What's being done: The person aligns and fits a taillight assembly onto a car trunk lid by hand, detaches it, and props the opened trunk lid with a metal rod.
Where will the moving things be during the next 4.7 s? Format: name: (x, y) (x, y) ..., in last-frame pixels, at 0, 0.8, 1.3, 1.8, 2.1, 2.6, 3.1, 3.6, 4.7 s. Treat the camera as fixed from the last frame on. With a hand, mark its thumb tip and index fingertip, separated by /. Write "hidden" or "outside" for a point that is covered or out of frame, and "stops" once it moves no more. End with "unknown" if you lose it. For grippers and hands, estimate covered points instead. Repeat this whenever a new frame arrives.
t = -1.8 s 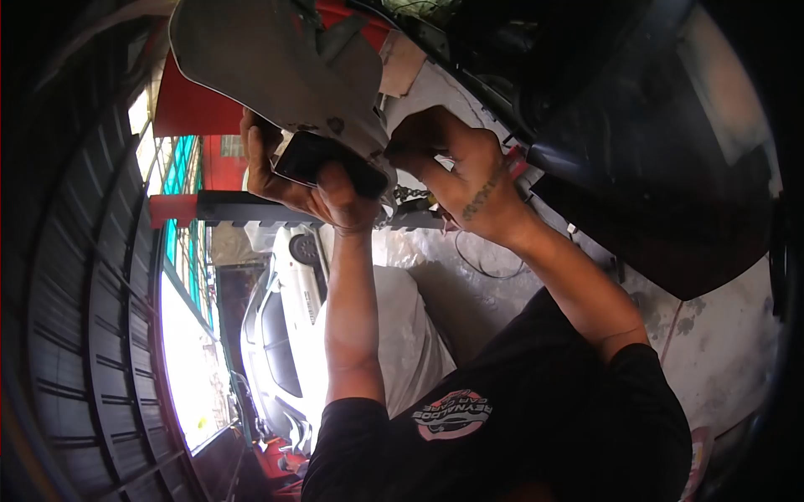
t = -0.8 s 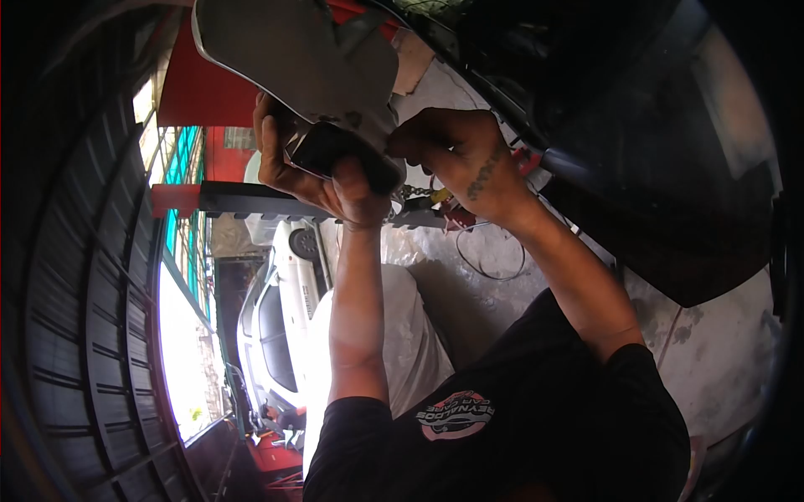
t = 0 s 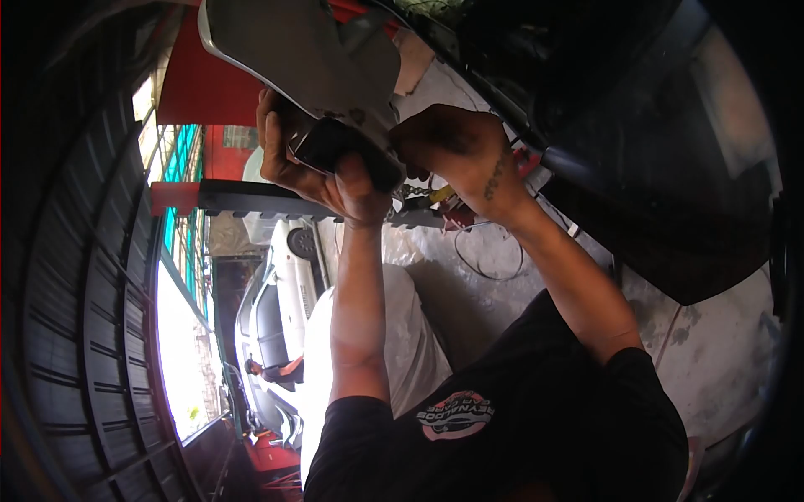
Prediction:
white car trunk lid: (314, 56) (310, 54) (302, 62) (289, 62) (301, 69) (278, 64) (276, 58) (259, 54) (271, 73)
red taillight assembly: (339, 147) (338, 145) (346, 120) (333, 136) (338, 123) (327, 134) (329, 132) (318, 134) (333, 132)
left hand: (350, 160)/(274, 115) (347, 162)/(268, 111) (369, 148)/(265, 122) (366, 165)/(259, 134) (357, 146)/(267, 124) (356, 146)/(269, 116) (353, 147)/(267, 115) (348, 148)/(260, 114) (357, 146)/(261, 128)
right hand: (406, 143)/(402, 145) (410, 139)/(400, 142) (414, 138)/(407, 121) (401, 146)/(400, 147) (403, 130)/(410, 140) (396, 142)/(398, 138) (398, 142)/(394, 138) (397, 148)/(391, 144) (400, 136)/(402, 157)

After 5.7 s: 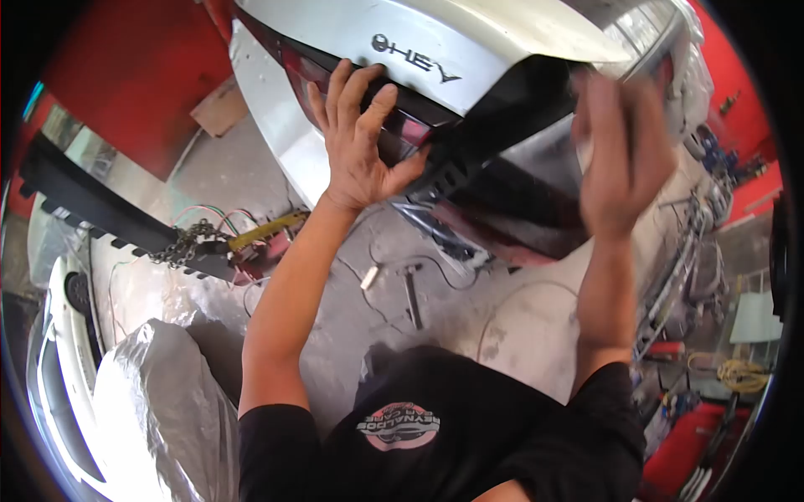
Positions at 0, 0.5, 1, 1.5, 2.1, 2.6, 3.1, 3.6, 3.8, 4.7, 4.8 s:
white car trunk lid: (377, 38) (366, 112) (383, 145) (400, 169) (420, 168) (416, 158) (413, 161) (418, 166) (420, 166) (411, 157) (414, 158)
red taillight assembly: (377, 110) (377, 160) (390, 173) (395, 189) (418, 171) (416, 161) (419, 163) (423, 164) (420, 163) (395, 155) (390, 156)
left hand: (428, 147)/(399, 85) (436, 201)/(410, 157) (430, 203)/(412, 166) (417, 196)/(394, 170) (398, 214)/(409, 215) (394, 204)/(410, 200) (393, 206)/(412, 204) (393, 208)/(410, 204) (392, 208)/(409, 203) (389, 208)/(396, 201) (387, 207)/(394, 200)
right hand: (561, 77)/(550, 72) (414, 110)/(409, 61) (418, 131)/(402, 80) (421, 133)/(399, 88) (412, 128)/(395, 86) (400, 135)/(395, 87) (410, 131)/(391, 95) (409, 130)/(383, 102) (407, 131)/(385, 99) (420, 168)/(410, 156) (433, 180)/(413, 166)

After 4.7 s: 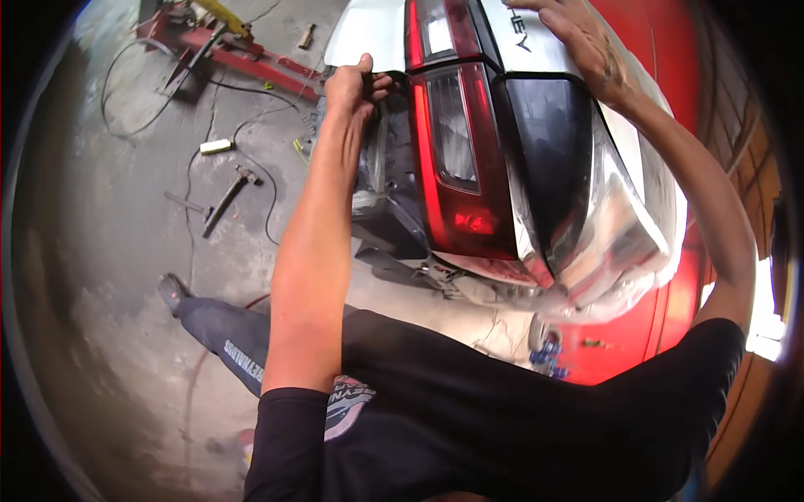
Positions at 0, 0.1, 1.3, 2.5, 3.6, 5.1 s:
white car trunk lid: (490, 25) (489, 29) (494, 25) outside hidden hidden
red taillight assembly: (442, 28) (435, 24) (426, 22) outside hidden hidden
left hand: (366, 50)/(374, 58) (364, 49)/(373, 56) (362, 51)/(370, 56) (383, 7)/(390, 19) unknown
right hand: (548, 13)/(523, 10) (545, 29)/(516, 15) (563, 10)/outside (624, 4)/outside unknown

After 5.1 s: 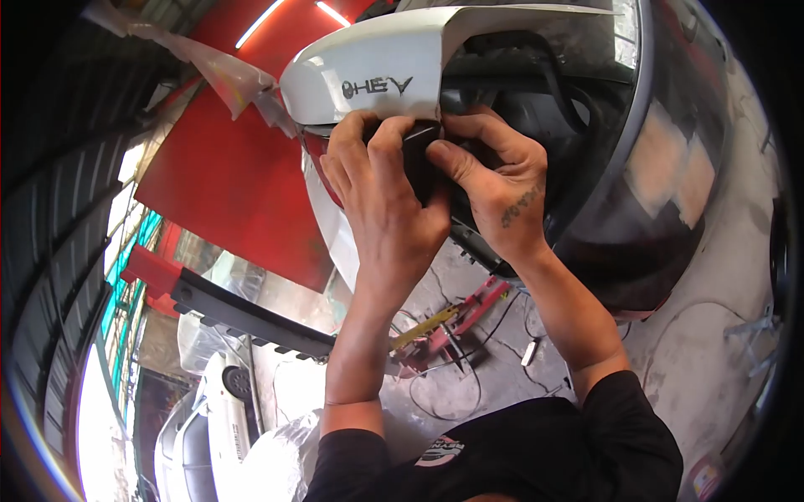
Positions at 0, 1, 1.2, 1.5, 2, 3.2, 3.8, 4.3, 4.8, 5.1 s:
white car trunk lid: (352, 82) (355, 72) (353, 70) (354, 70) (358, 65) (299, 110) (305, 118) (409, 233) (413, 163) (419, 189)
red taillight assembly: (404, 153) (404, 148) (399, 144) (401, 140) (401, 140) (354, 176) (362, 176) (383, 190) (363, 182) (363, 179)
left hand: (424, 166)/(403, 114) (426, 175)/(401, 108) (419, 166)/(395, 110) (414, 159)/(399, 113) (413, 158)/(398, 115) (375, 168)/(354, 110) (418, 185)/(370, 120) (383, 176)/(390, 140) (388, 192)/(365, 147) (382, 186)/(368, 153)
right hand: (433, 147)/(431, 124) (428, 144)/(433, 126) (428, 137)/(432, 123) (428, 139)/(430, 125) (429, 137)/(431, 125) (512, 122)/(516, 56) (448, 106)/(437, 63) (541, 406)/(541, 403) (590, 410)/(591, 411) (557, 390)/(558, 391)

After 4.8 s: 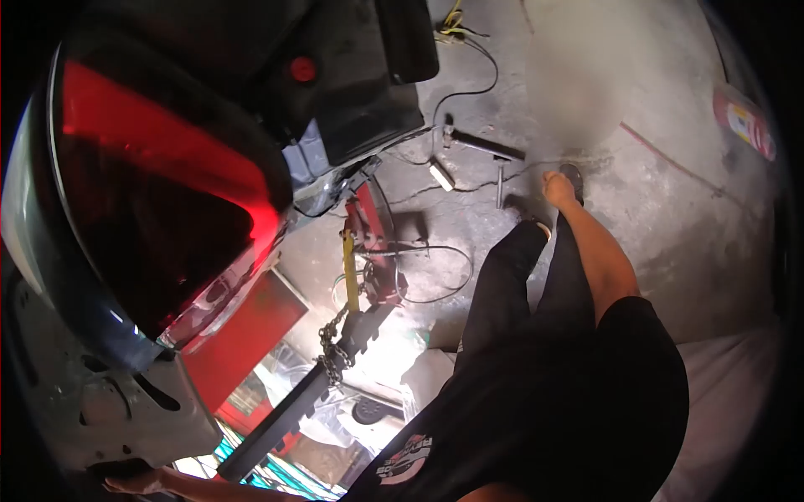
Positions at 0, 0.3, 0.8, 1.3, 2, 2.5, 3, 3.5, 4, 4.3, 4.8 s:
white car trunk lid: (107, 408) (121, 408) (165, 458) (140, 470) hidden hidden hidden hidden hidden hidden hidden
metal T-handle wrench rod: (500, 182) (495, 188) (291, 205) (263, 181) (116, 257) (59, 291) (53, 300) (47, 300) (36, 287) (26, 283) (27, 288)
left hand: (124, 438)/(104, 469) (122, 441)/(106, 471) (124, 459)/(109, 470) unknown
right hand: (541, 181)/(544, 179) (473, 219)/(476, 216) (266, 304)/(257, 301) (250, 245)/(242, 224) (119, 431)/(104, 414) (55, 402)/(48, 392) (51, 396)/(44, 387) (47, 395)/(40, 386) (36, 339)/(29, 315) unknown

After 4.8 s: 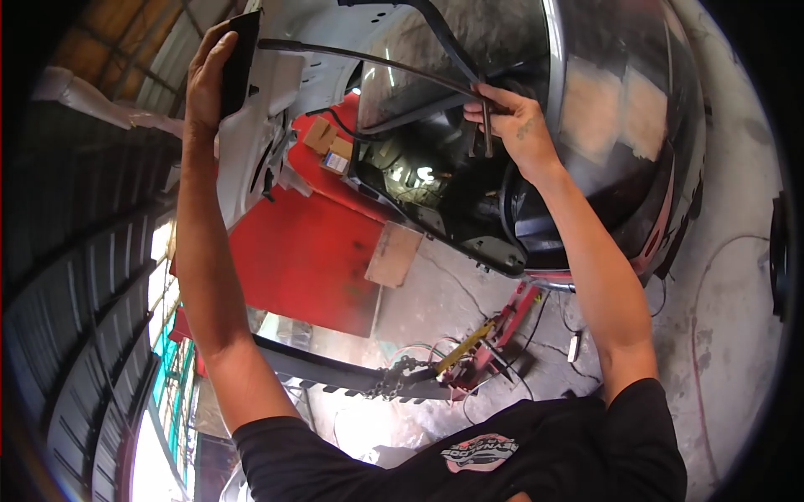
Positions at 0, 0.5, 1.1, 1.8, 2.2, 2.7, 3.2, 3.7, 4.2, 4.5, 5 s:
white car trunk lid: (264, 107) (248, 94) (247, 86) (249, 88) (248, 91) (249, 87) (247, 80) (249, 81) (249, 81) (248, 84) (244, 90)
red taillight assembly: (236, 63) (231, 48) (229, 42) stops
metal T-handle wrench rod: (387, 64) (381, 57) (378, 47) (374, 41) (374, 41) (375, 36) (372, 34) (368, 29) (366, 34) stops
left hand: (229, 34)/(243, 22) (223, 17)/(239, 3) (223, 11)/outside (220, 14)/(235, 1) (220, 14)/(236, 0) (224, 8)/outside (224, 6)/outside (220, 8)/outside (220, 7)/outside (221, 9)/outside (224, 8)/(237, 5)
right hand: (488, 109)/(475, 86) (471, 100)/(465, 77) (478, 74)/(473, 62) (471, 70)/(465, 76) (470, 63)/(463, 72) (476, 80)/(466, 64) (473, 73)/(474, 61) (463, 50)/(456, 53) (458, 61)/(451, 65) (462, 53)/(459, 71) (459, 58)/(456, 70)

